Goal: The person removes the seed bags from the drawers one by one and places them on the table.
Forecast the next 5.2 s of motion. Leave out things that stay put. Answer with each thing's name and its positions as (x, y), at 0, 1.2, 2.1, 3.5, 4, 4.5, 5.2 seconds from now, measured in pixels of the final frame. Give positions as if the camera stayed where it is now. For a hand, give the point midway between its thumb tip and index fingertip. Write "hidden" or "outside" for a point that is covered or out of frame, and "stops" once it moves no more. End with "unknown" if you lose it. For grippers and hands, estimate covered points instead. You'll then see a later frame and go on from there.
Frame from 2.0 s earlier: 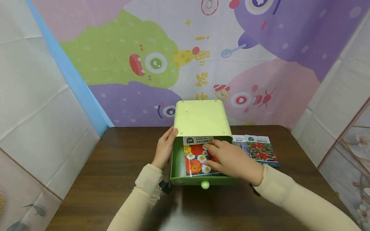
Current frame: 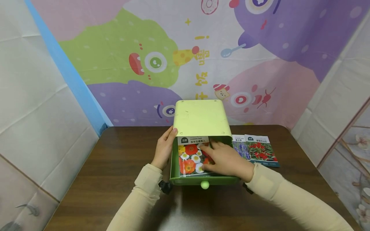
poppy flower seed packet: (194, 157) (194, 157) (192, 157) (194, 155) (197, 158) (201, 166) (217, 150)
right hand: (197, 155) (196, 149) (203, 142) (205, 148) (205, 151) (208, 157) (226, 143)

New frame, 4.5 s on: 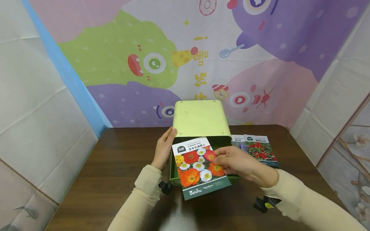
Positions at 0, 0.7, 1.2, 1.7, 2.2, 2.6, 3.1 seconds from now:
poppy flower seed packet: (200, 166) (216, 150) (246, 125) (266, 120) (277, 133) (279, 142) (279, 150)
right hand: (208, 157) (225, 143) (255, 124) (271, 121) (284, 134) (283, 142) (288, 149)

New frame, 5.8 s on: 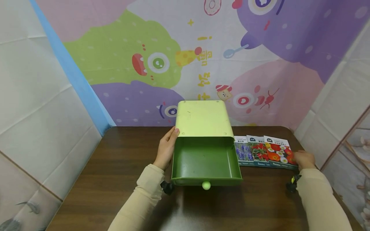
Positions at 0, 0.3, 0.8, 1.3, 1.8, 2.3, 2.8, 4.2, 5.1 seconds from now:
green drawer with round knob: (206, 162) (206, 162) (206, 162) (206, 162) (206, 162) (206, 162) (206, 162) (206, 158) (205, 151)

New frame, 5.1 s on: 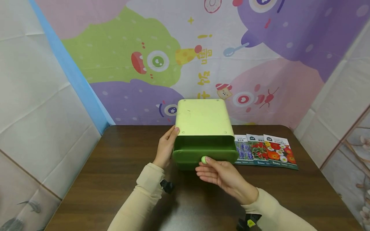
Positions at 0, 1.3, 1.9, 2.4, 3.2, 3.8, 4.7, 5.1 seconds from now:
green drawer with round knob: (205, 150) (205, 141) stops
green drawer with round knob: (188, 166) (188, 166) (188, 166) (188, 166) (202, 153) (203, 153) (204, 160) (205, 164)
right hand: (199, 158) (199, 143) (201, 147) (200, 156) (198, 155) (197, 156) (198, 165) (198, 172)

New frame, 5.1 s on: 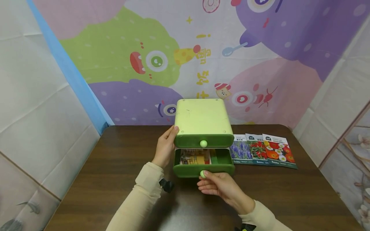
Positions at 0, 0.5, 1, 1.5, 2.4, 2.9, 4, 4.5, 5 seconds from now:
green drawer with round knob: (204, 164) (204, 168) (204, 171) stops
pink illustrated seed packet: (195, 157) (195, 157) (195, 157) (195, 157) (195, 157) (195, 157) (195, 157) (195, 157) (194, 169)
right hand: (198, 172) (198, 183) (199, 187) (199, 191) (201, 195) (208, 193) (205, 157) (203, 161) (202, 164)

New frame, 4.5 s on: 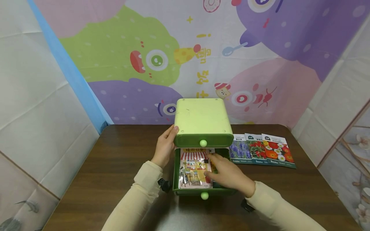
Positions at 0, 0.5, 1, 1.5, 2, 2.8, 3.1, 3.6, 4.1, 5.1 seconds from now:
pink illustrated seed packet: (195, 168) (195, 168) (193, 168) (192, 169) (193, 169) (193, 168) (194, 168) (196, 167) (201, 166) (219, 182)
right hand: (202, 160) (201, 163) (199, 163) (198, 161) (201, 155) (201, 161) (201, 161) (204, 160) (208, 160) (226, 173)

